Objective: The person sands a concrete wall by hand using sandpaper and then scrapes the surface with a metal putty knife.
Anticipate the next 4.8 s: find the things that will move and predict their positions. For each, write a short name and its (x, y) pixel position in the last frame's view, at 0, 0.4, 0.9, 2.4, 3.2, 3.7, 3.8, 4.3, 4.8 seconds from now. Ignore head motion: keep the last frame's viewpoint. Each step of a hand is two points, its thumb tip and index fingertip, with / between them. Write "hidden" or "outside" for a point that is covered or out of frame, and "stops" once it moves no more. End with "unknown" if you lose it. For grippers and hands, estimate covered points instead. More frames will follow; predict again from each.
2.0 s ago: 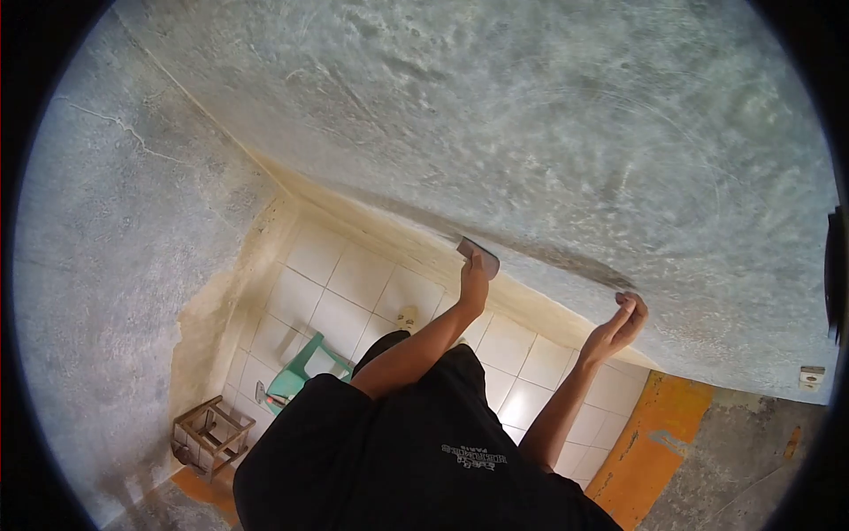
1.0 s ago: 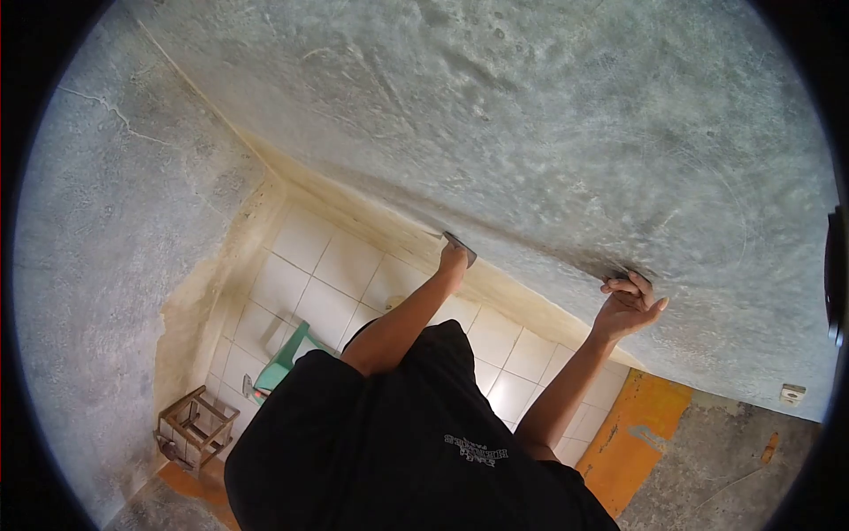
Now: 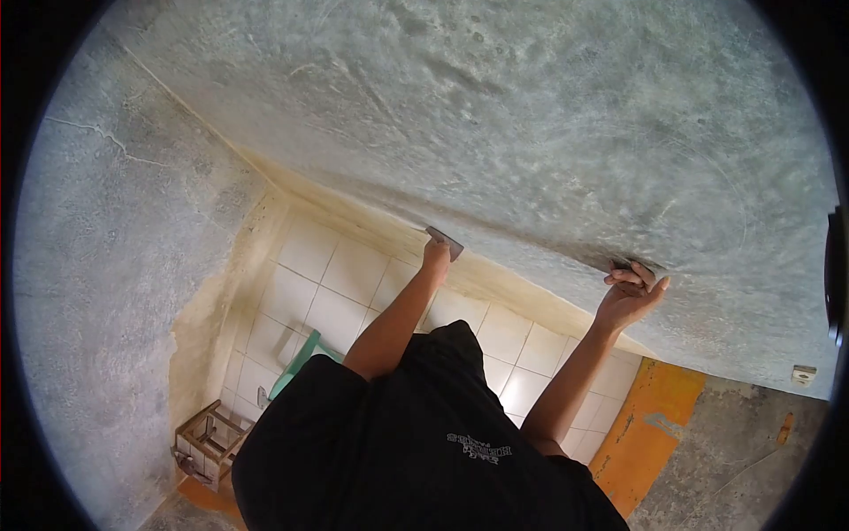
brown sandpaper sheet: (444, 242) (440, 238) (431, 235) (391, 208) (381, 205) (372, 202) (370, 203) (358, 201) (346, 195)
left hand: (448, 238)/(450, 229) (444, 237)/(447, 228) (434, 233)/(438, 223) (392, 209)/(396, 198) (385, 204)/(388, 193) (372, 195)/(375, 191) (372, 195)/(373, 192) (359, 197)/(362, 190) (348, 196)/(352, 189)
right hand: (668, 284)/(632, 263) (669, 283)/(631, 264) (669, 282)/(630, 264) (558, 182)/(517, 184) (574, 186)/(509, 172) (572, 187)/(506, 173) (573, 186)/(506, 174) (574, 187)/(502, 175) (570, 185)/(500, 177)

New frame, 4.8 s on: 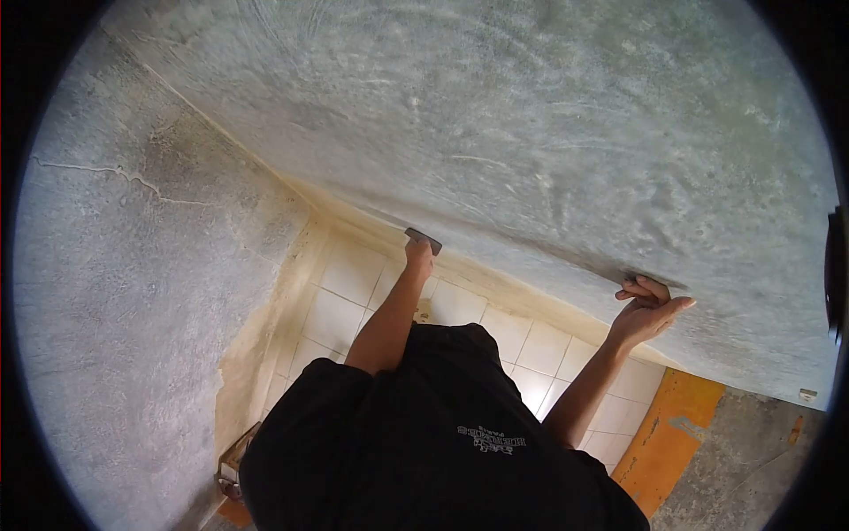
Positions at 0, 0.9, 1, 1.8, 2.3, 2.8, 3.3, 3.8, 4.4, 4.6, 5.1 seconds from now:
brown sandpaper sheet: (423, 239) (406, 231) (407, 230) (396, 227) (389, 220) (389, 216) (381, 213) (389, 220) (394, 219) (384, 219) (388, 214)
left hand: (427, 240)/(429, 232) (411, 230)/(410, 221) (412, 230)/(412, 222) (401, 225)/(401, 221) (391, 220)/(396, 215) (389, 216)/(396, 212) (388, 215)/(390, 209) (391, 217)/(393, 212) (395, 226)/(395, 216) (389, 222)/(387, 210) (389, 211)/(391, 206)

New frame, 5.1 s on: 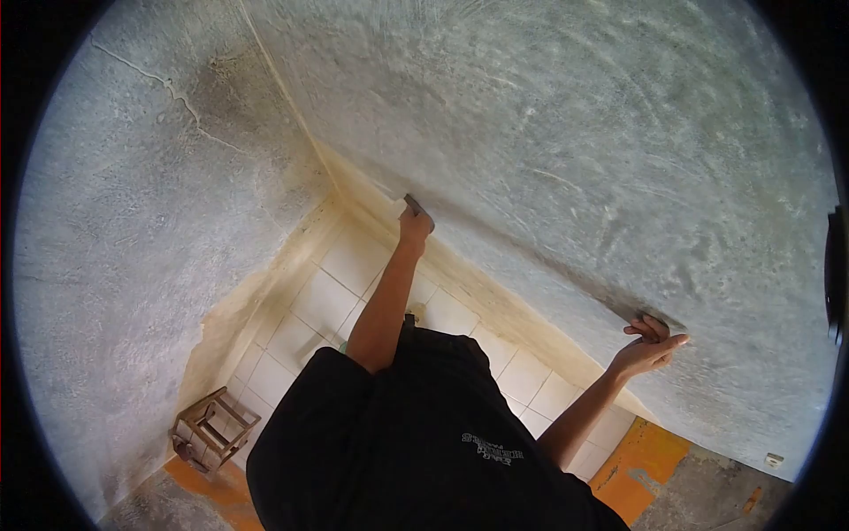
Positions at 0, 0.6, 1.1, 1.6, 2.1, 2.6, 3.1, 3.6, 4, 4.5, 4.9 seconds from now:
brown sandpaper sheet: (419, 210) (425, 211) (434, 216) (459, 225) (508, 252) (536, 269) (545, 282) (554, 287) (557, 290) (547, 286) (534, 281)
left hand: (422, 207)/(424, 203) (428, 215)/(432, 205) (441, 220)/(447, 213) (466, 230)/(468, 217) (517, 258)/(516, 242) (544, 271)/(545, 256) (551, 283)/(552, 270) (561, 289)/(562, 275) (564, 294)/(564, 278) (553, 290)/(553, 277) (539, 286)/(541, 271)
right hand: (686, 341)/(643, 320) (687, 341)/(644, 318) (685, 341)/(644, 319) (683, 342)/(643, 319) (693, 359)/(656, 329) (710, 385)/(679, 358) (715, 390)/(687, 365) (717, 377)/(685, 357) (716, 377)/(684, 357) (716, 376)/(684, 357) (713, 387)/(684, 357)

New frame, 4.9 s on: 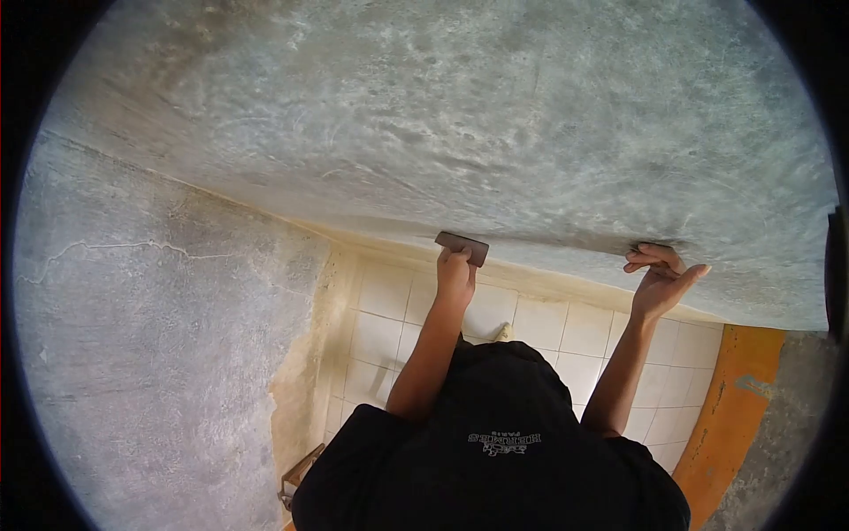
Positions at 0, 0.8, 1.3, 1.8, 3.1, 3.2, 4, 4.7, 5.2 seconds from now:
brown sandpaper sheet: (462, 246) (446, 247) (429, 247) (423, 246) (403, 232) (407, 233) (407, 210) (447, 231) (497, 242)
left hand: (469, 248)/(466, 233) (452, 247)/(449, 240) (434, 249)/(434, 239) (428, 247)/(429, 240) (411, 232)/(409, 230) (413, 234)/(413, 231) (466, 224)/(420, 209) (501, 234)/(464, 218) (539, 256)/(509, 229)
right hand: (705, 270)/(641, 249) (600, 261)/(667, 240) (561, 239)/(665, 237) (562, 240)/(667, 238) (566, 237)/(668, 242) (566, 239)/(667, 241) (677, 289)/(712, 273) (672, 282)/(695, 265) (674, 278)/(697, 264)

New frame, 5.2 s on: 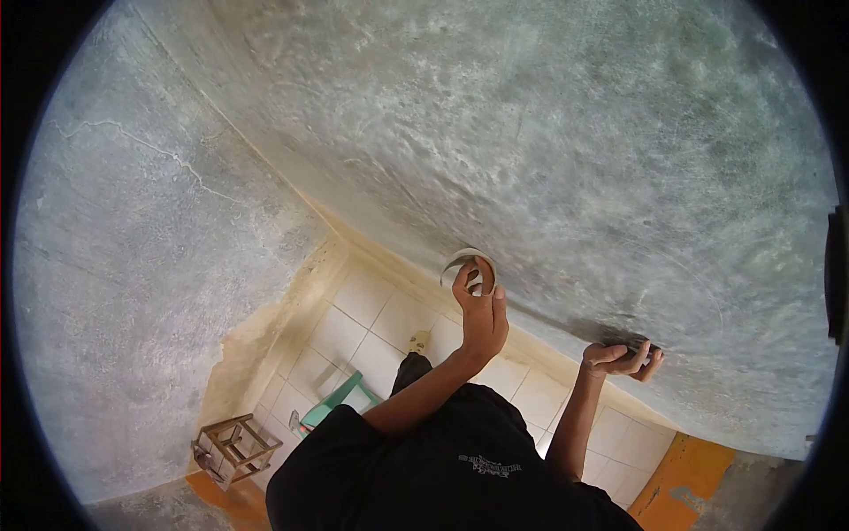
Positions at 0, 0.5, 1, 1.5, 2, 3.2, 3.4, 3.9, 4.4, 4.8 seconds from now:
brown sandpaper sheet: (468, 267) (471, 268) (416, 236) (382, 210) (499, 267) (515, 285) (497, 262) (494, 259) (539, 289) (555, 292)
left hand: (502, 291)/(483, 259) (504, 291)/(483, 262) (455, 254)/(434, 232) (421, 223)/(403, 202) (534, 289)/(516, 251) (538, 300)/(534, 265) (528, 282)/(508, 246) (529, 287)/(513, 247) (563, 313)/(558, 273) (581, 318)/(573, 280)

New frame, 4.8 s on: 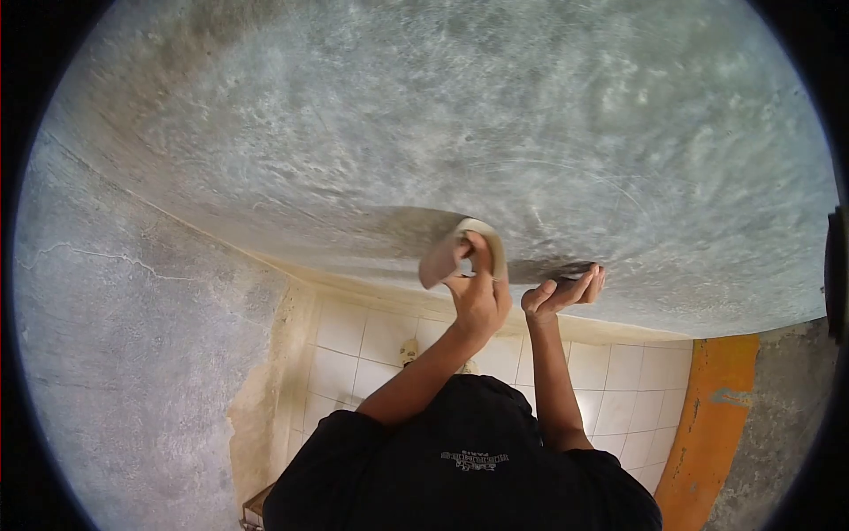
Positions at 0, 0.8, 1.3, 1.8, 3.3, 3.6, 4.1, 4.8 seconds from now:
brown sandpaper sheet: (463, 248) (439, 242) (392, 260) (368, 228) (301, 249) (209, 226) (212, 210) (199, 203)
left hand: (502, 264)/(474, 230) (494, 266)/(466, 236) (422, 258)/(380, 253) (430, 255)/(379, 223) (313, 251)/(317, 241) (220, 219)/(221, 210) (228, 212)/(226, 202) (215, 212)/(208, 196)
right hand: (555, 284)/(594, 273) (607, 308)/(633, 294) (597, 306)/(623, 292) (540, 285)/(590, 278) (510, 265)/(573, 266) (508, 263)/(568, 264) (485, 268)/(545, 261) (417, 236)/(459, 216)

